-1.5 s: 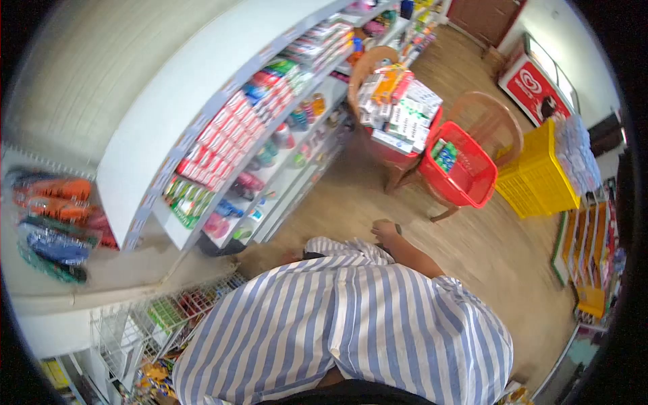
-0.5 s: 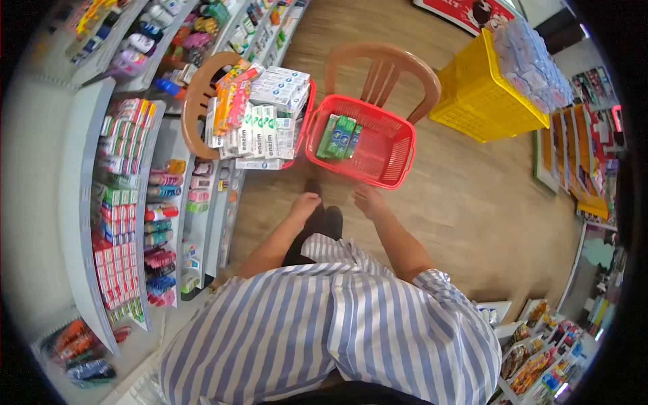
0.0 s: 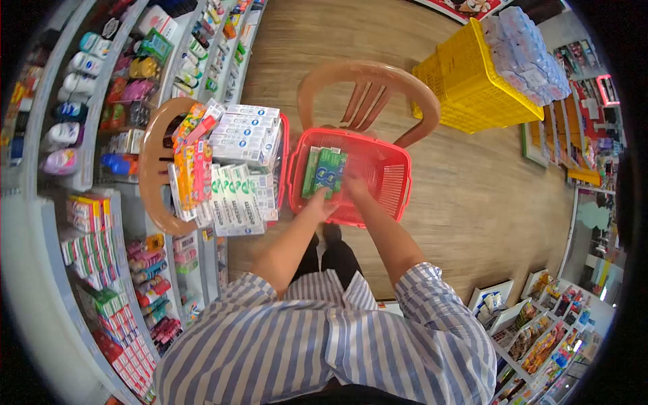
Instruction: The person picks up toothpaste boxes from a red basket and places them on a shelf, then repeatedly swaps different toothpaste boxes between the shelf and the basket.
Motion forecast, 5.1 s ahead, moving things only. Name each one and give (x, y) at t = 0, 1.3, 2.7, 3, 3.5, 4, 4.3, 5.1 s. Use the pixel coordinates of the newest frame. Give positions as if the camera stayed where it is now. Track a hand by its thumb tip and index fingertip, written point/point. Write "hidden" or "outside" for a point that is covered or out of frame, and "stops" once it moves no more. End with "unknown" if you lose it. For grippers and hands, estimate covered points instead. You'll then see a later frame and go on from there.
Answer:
green Closeup toothpaste box: (327, 171) (341, 198) (211, 389) (205, 397) (203, 400) (188, 390) (181, 391) outside
left hand: (326, 184)/(327, 191) (312, 198)/(308, 193) (219, 399)/(212, 387) (212, 404)/(202, 395) outside/(198, 397) (201, 398)/(194, 386) (196, 395)/(185, 387) outside/(175, 400)
right hand: (340, 173)/(340, 168) (357, 188)/(358, 181) (230, 394)/(216, 381) (221, 401)/(206, 391) (190, 386)/(186, 397) (168, 377)/(165, 391) (169, 385)/(156, 391) outside

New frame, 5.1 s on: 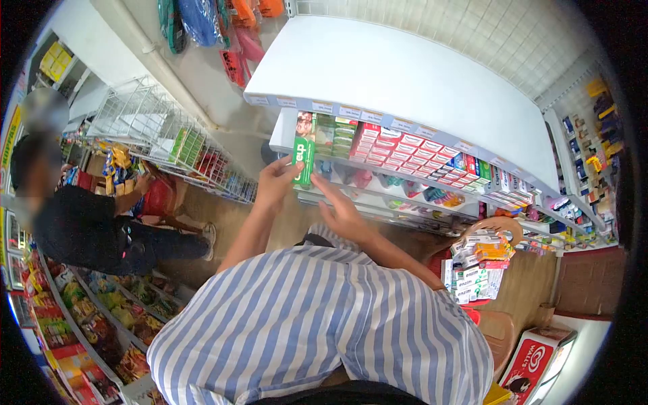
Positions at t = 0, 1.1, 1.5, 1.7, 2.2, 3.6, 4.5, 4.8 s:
green Closeup toothpaste box: (304, 150) (307, 136) (309, 135) (310, 134) (310, 134) (308, 129) (309, 130) (313, 126)
left hand: (300, 162)/(296, 156) (303, 133)/(297, 129) (302, 131)/(299, 126) (300, 131)/(300, 126) (299, 130)/(300, 127) (299, 136)/(302, 127) (300, 142)/(294, 126) (333, 196)/(325, 168)
right hand: (325, 200)/(314, 175) (310, 160)/(315, 156) (314, 155)/(315, 154) (314, 152)/(315, 152) (315, 149)/(314, 152) (310, 153)/(310, 135) (319, 165)/(315, 142) (340, 218)/(340, 200)

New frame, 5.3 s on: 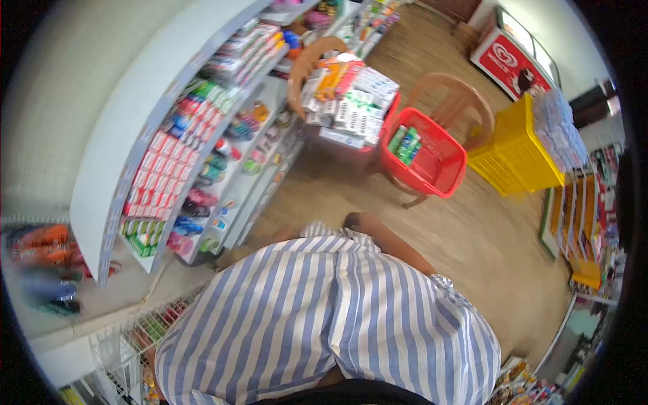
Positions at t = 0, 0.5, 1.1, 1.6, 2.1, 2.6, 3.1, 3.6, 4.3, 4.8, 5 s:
green Closeup toothpaste box: (408, 145) (408, 145) (408, 145) (408, 145) (406, 144) (409, 148) (423, 142) (402, 113) (291, 165) (244, 214) (235, 221)
left hand: (298, 226)/(294, 221) (342, 204)/(341, 202) (391, 151)/(390, 158) (403, 135)/(399, 146) (399, 136)/(392, 151) (410, 137)/(409, 141) (411, 132)/(409, 127) (395, 121)/(384, 117) (296, 198)/(291, 185) (265, 246)/(263, 237) (252, 250)/(238, 247)
right hand: (353, 226)/(353, 217) (412, 226)/(413, 222) (413, 168)/(413, 170) (416, 140)/(417, 144) (400, 140)/(411, 144) (413, 143)/(411, 146) (432, 139)/(427, 137) (413, 107)/(407, 100) (293, 140)/(282, 138) (232, 187)/(221, 196) (230, 187)/(222, 190)

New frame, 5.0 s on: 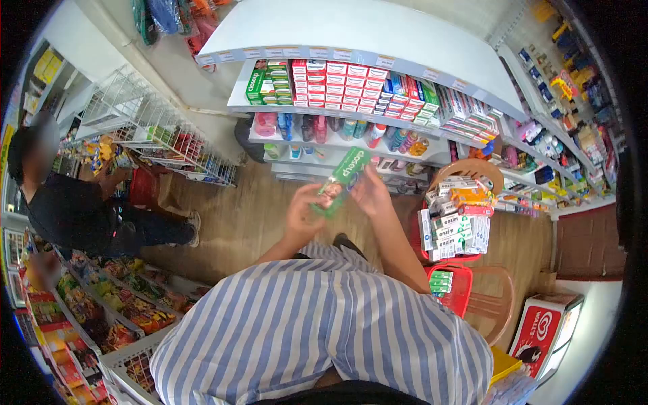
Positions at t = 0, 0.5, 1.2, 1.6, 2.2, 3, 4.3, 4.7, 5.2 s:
green Closeup toothpaste box: (341, 180) (323, 163) (315, 161) (281, 140) (241, 116) (226, 110) (247, 93) (248, 88) (249, 84)
left hand: (325, 209)/(326, 197) (295, 154)/(296, 147) (300, 127)/(295, 123) (256, 111)/(258, 107) (217, 109)/(220, 101) (208, 109)/(204, 97) (245, 81)/(250, 75) (244, 85)/(251, 81) (240, 88)/(244, 80)
right hand: (369, 162)/(359, 154) (359, 167)/(353, 151) (336, 191)/(326, 172) (305, 157)/(296, 147) (279, 116)/(273, 113) (255, 112)/(254, 103) (242, 109)/(257, 96) (246, 104)/(258, 95) (252, 102)/(263, 90)

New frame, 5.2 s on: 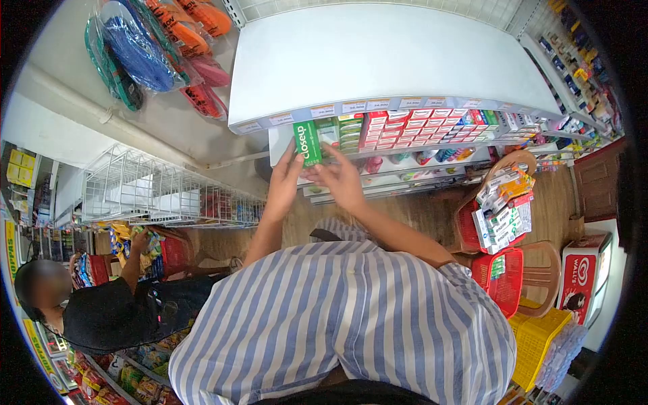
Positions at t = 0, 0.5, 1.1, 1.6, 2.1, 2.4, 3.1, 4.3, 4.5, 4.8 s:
left hand: (300, 152)/(295, 136) (307, 160)/(297, 138) (305, 158)/(297, 140) (307, 154)/(298, 140) (306, 153)/(297, 140) (306, 152)/(297, 140) (304, 151)/(298, 140) (356, 202)/(355, 204) (374, 224)/(371, 223) (381, 241)/(380, 240)
right hand: (318, 165)/(323, 144) (318, 163)/(322, 141) (318, 158)/(320, 140) (319, 156)/(320, 139) (318, 151)/(320, 134) (318, 150)/(319, 133) (318, 150)/(319, 132) (375, 198)/(375, 199) (403, 217)/(402, 219) (443, 262)/(442, 259)

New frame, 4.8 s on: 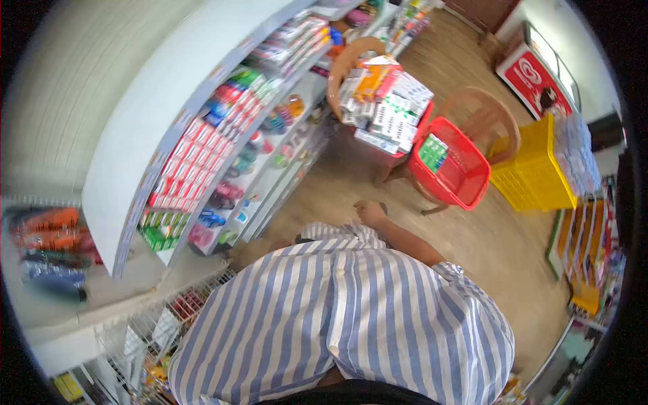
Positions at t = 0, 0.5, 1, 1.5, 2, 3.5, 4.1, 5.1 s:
green Closeup toothpaste box: (437, 156) (437, 156) (437, 156) (440, 153) (445, 153) (420, 143) (272, 212) (187, 311)
left hand: (298, 233)/(299, 233) (357, 204)/(356, 202) (440, 164)/(437, 166) (423, 161)/(420, 174) (426, 158)/(425, 169) (386, 131)/(382, 130) (263, 242)/(239, 230) (165, 306)/(155, 297)
right hand: (357, 206)/(355, 204) (446, 192)/(443, 192) (437, 169)/(438, 169) (428, 163)/(437, 161) (432, 163)/(450, 155) (444, 149)/(435, 138) (302, 159)/(293, 157) (222, 289)/(207, 276)

